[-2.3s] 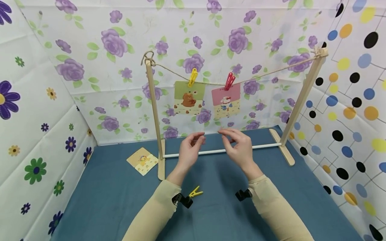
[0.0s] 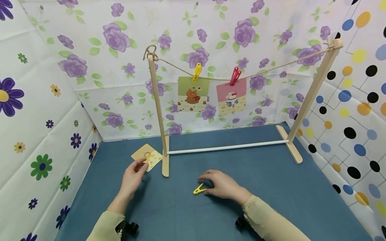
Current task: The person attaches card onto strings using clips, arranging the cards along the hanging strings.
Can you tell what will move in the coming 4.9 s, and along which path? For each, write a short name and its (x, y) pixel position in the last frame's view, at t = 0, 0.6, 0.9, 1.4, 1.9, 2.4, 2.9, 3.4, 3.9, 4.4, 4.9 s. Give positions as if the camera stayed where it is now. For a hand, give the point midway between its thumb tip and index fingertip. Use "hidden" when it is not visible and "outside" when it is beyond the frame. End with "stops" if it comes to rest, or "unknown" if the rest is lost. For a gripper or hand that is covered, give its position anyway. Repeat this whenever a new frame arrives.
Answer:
yellow cartoon card: (147, 157) (148, 157) (148, 157) (148, 157) (148, 157) (148, 157) (147, 157) (143, 157) (140, 158) stops
left hand: (146, 160) (141, 153) (142, 154) (143, 155) (143, 155) (142, 155) (142, 153) (138, 153) (131, 155) (128, 157) (127, 157)

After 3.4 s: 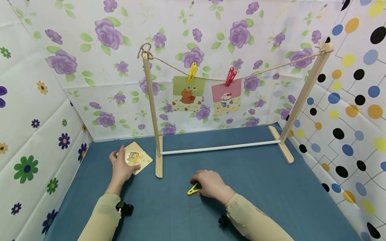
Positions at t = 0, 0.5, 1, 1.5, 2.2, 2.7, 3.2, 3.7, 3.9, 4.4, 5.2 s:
yellow cartoon card: (136, 157) (133, 159) (131, 161) (132, 160) (130, 158) (132, 158) (134, 159) (137, 159) (139, 160) (141, 161) (151, 161)
yellow clothespin: (194, 190) (194, 190) (194, 190) (194, 190) (194, 190) (196, 190) (197, 189) (200, 182) (203, 179) (212, 170) (226, 155)
left hand: (130, 154) (124, 156) (121, 157) (120, 158) (122, 159) (129, 162) (130, 162) (129, 163) (132, 165) (134, 166) (143, 167)
right hand: (192, 186) (192, 187) (192, 187) (192, 188) (193, 189) (194, 187) (194, 187) (197, 181) (201, 177) (210, 170) (224, 156)

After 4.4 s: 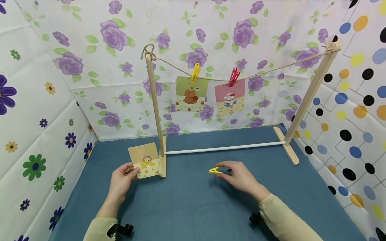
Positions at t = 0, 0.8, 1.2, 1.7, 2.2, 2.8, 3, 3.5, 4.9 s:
yellow cartoon card: (145, 161) (154, 160) (158, 162) (169, 161) (177, 161) (184, 159) (187, 158) (196, 153) (215, 142)
yellow clothespin: (215, 171) (229, 156) (234, 152) (244, 144) (250, 142) (254, 139) (256, 136) (261, 130) (269, 118)
left hand: (138, 165) (147, 166) (150, 168) (161, 167) (168, 167) (175, 165) (178, 164) (186, 159) (203, 148)
right hand: (213, 170) (227, 156) (232, 151) (241, 144) (247, 142) (252, 139) (255, 137) (260, 131) (269, 120)

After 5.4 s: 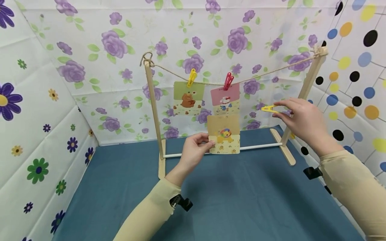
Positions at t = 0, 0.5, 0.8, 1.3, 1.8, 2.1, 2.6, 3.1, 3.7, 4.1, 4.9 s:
yellow cartoon card: (224, 134) (237, 124) (240, 121) (247, 115) (252, 110) (255, 108) (261, 103) (268, 100) (268, 99) (269, 99) (267, 102)
yellow clothespin: (270, 108) (276, 97) (279, 94) (282, 86) (288, 77) (290, 76) (288, 70) (286, 65) (283, 63) (281, 67) (279, 74)
left hand: (211, 139) (224, 130) (227, 127) (233, 121) (238, 116) (241, 114) (247, 109) (254, 106) (255, 105) (255, 104) (254, 108)
right hand: (270, 111) (278, 98) (281, 94) (286, 83) (291, 74) (293, 71) (290, 66) (289, 62) (286, 61) (282, 64) (281, 70)

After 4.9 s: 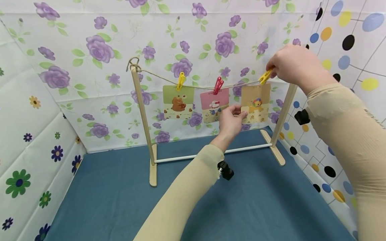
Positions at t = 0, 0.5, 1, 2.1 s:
right hand: (266, 73) (264, 77) (263, 81) (262, 84)

